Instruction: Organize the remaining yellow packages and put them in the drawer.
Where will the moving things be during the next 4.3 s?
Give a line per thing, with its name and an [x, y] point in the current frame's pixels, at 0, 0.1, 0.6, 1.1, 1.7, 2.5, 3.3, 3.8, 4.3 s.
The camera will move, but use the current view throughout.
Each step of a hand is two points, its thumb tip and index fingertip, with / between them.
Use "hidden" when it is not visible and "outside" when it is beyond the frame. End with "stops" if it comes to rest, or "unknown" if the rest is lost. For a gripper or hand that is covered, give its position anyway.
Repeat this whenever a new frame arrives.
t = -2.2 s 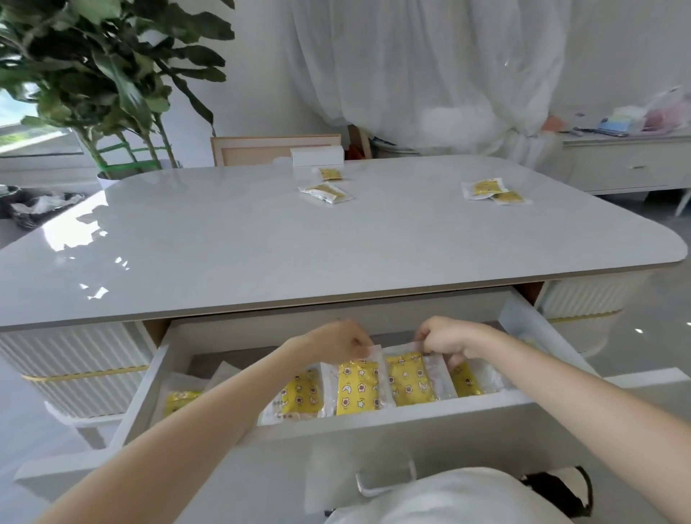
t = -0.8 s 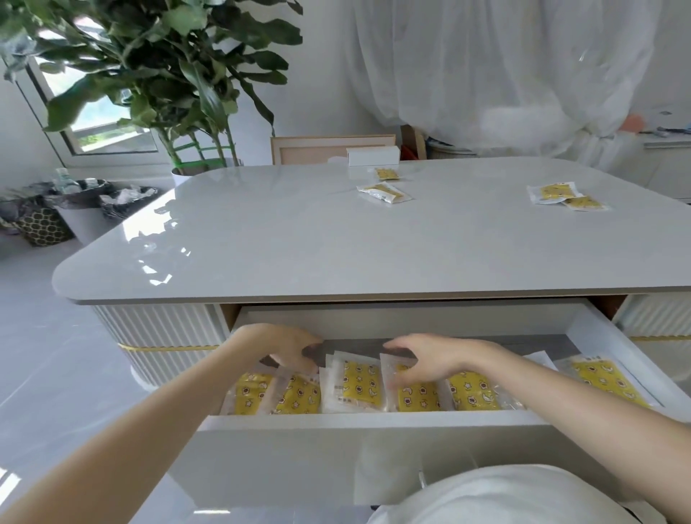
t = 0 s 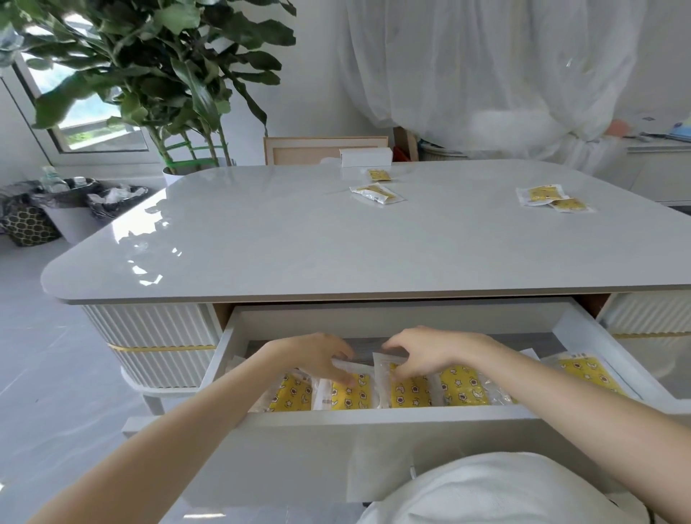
yellow patterned packet: [375, 193] [375, 193] [375, 193] [375, 193] [386, 188] [462, 204] [456, 206] [397, 214] [337, 233]
yellow patterned packet: [542, 194] [542, 194] [542, 194] [542, 194] [542, 194] [529, 195] [522, 205] [452, 229] [383, 273]
yellow patterned packet: [569, 205] [569, 205] [569, 205] [569, 205] [569, 205] [567, 200] [557, 197] [477, 208] [400, 243]
left hand: [357, 379]/[356, 351] [354, 373]/[354, 348] [335, 278]/[346, 269] [358, 238]/[358, 213] [405, 201]/[399, 196] [464, 197]/[460, 210] [467, 210]/[451, 195] [408, 213]/[388, 203] [324, 224]/[313, 205]
right hand: [385, 375]/[378, 340] [385, 369]/[377, 347] [392, 277]/[381, 274] [421, 233]/[416, 216] [465, 205]/[475, 191] [513, 204]/[522, 203] [517, 205]/[531, 201] [449, 232]/[452, 220] [371, 262]/[376, 248]

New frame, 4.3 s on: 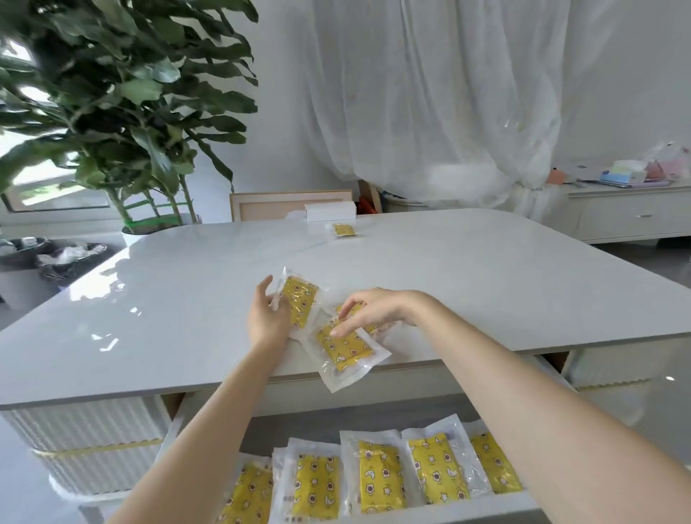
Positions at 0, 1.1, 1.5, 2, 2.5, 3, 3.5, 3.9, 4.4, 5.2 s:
yellow patterned packet: [297, 300] [290, 297] [287, 290] [277, 290] [278, 288] [279, 288] [272, 283] [294, 300] [298, 318] [300, 312]
yellow patterned packet: [344, 346] [328, 340] [320, 333] [339, 311] [339, 338] [331, 324] [332, 264] [323, 283] [313, 279] [308, 299]
yellow patterned packet: [358, 314] hidden hidden hidden [364, 317] [363, 313] [355, 260] [343, 268] [338, 263] hidden
left hand: [282, 293]/[271, 273] [271, 292]/[273, 289] [269, 291]/[270, 288] [259, 289]/[259, 281] [261, 287]/[260, 279] [263, 287]/[261, 279] [257, 289]/[255, 277] [280, 291]/[271, 270] [286, 288]/[296, 314] [286, 288]/[293, 295]
right hand: [330, 338]/[337, 317] [326, 355]/[333, 321] [319, 334]/[331, 327] [336, 304]/[353, 306] [327, 329]/[345, 318] [336, 347]/[349, 326] [327, 278]/[340, 265] [324, 287]/[336, 270] [314, 275]/[323, 266] [315, 246]/[303, 274]

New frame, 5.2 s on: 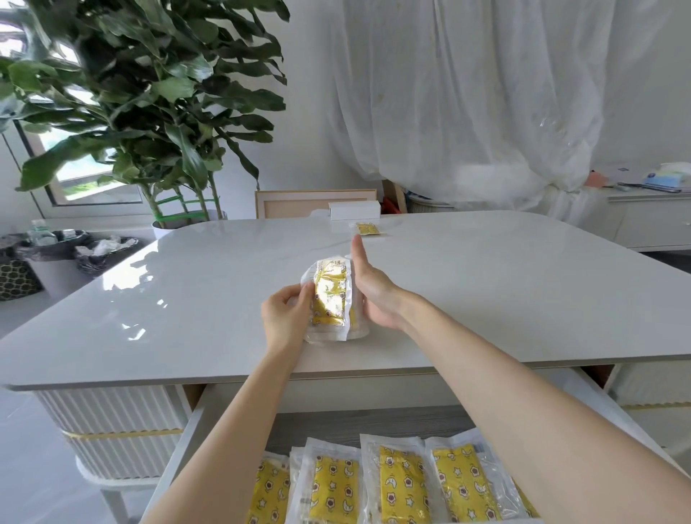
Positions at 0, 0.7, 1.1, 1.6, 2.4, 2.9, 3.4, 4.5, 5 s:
yellow patterned packet: [324, 308] [316, 289] [326, 292] [306, 287] [343, 441] [248, 472] [255, 488] [268, 498] hidden
yellow patterned packet: [333, 295] [374, 275] [375, 275] [381, 272] [436, 423] [326, 464] [327, 471] [328, 487] [277, 472]
left hand: [311, 283]/[318, 290] [304, 304]/[292, 283] [327, 306]/[317, 298] [310, 303]/[301, 290] [346, 444]/[360, 420] [239, 494]/[237, 428] [244, 513]/[259, 443] [278, 497]/[293, 440] [248, 433]/[253, 449]
right hand: [342, 240]/[328, 270] [377, 282]/[392, 273] [378, 281]/[388, 265] [388, 276]/[388, 257] [444, 424]/[425, 405] [333, 471]/[322, 457] [333, 474]/[333, 418] [321, 509]/[316, 430] [281, 447]/[278, 430]

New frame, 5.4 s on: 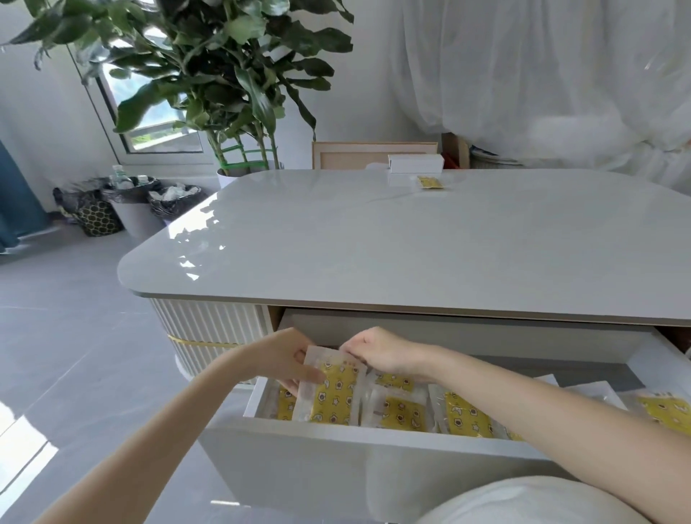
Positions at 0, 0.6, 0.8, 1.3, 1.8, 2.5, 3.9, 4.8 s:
yellow patterned packet: [395, 381] [389, 375] [390, 374] [389, 351] [466, 366] [505, 410] [514, 395] [514, 395]
left hand: [323, 377]/[317, 376] [326, 385]/[319, 378] [323, 387]/[316, 382] [337, 390]/[326, 345] [403, 376]/[403, 359] [412, 382]/[396, 371] [404, 253]/[411, 248] [404, 201]/[405, 201]
right hand: [345, 344]/[353, 364] [378, 389]/[410, 398] [376, 389]/[410, 397] [404, 346]/[407, 358] [478, 357]/[488, 372] [488, 422]/[482, 385] [472, 277]/[456, 275] [428, 197]/[430, 203]

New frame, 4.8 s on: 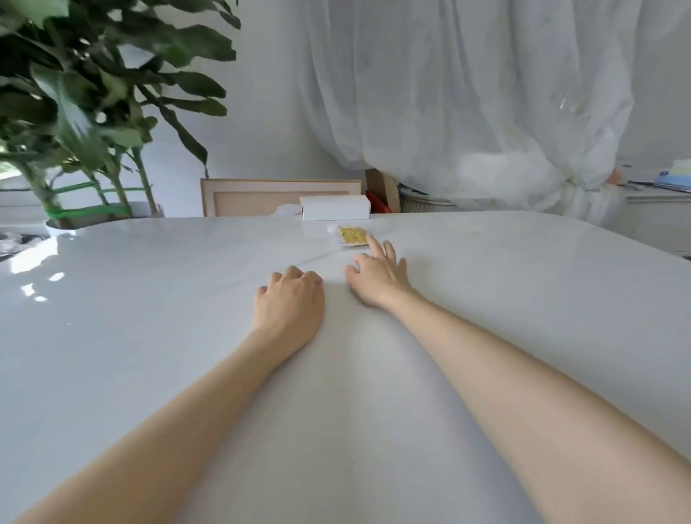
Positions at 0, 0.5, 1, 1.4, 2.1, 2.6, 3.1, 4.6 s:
yellow patterned packet: [353, 236] [349, 244] [325, 323] [310, 503] outside outside outside hidden
left hand: [315, 280]/[318, 276] [305, 285]/[313, 272] [271, 345]/[280, 310] [260, 431]/[274, 379] outside outside outside/[581, 521] unknown
right hand: [353, 265]/[356, 270] [362, 260]/[357, 257] [366, 347]/[342, 349] [395, 473]/[385, 464] [593, 481]/[576, 466] outside/[631, 462] outside unknown

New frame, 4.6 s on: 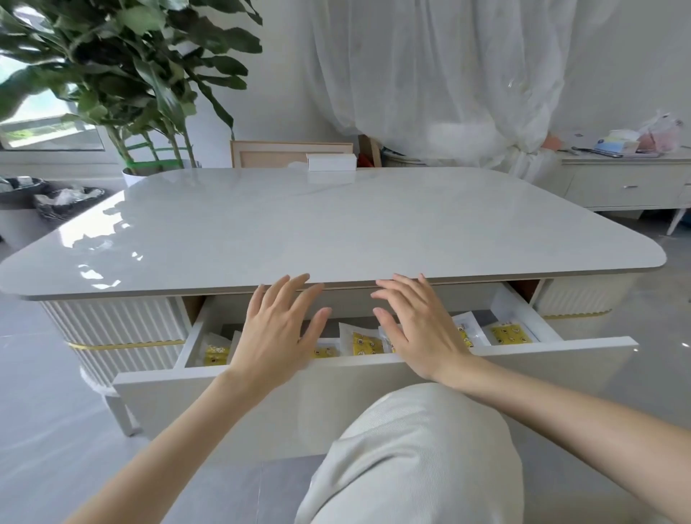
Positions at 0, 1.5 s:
white drawer: [367, 362] [363, 326]
left hand: [322, 308]/[319, 289] [307, 288]/[310, 276]
right hand: [376, 308]/[374, 296] [380, 286]/[360, 269]

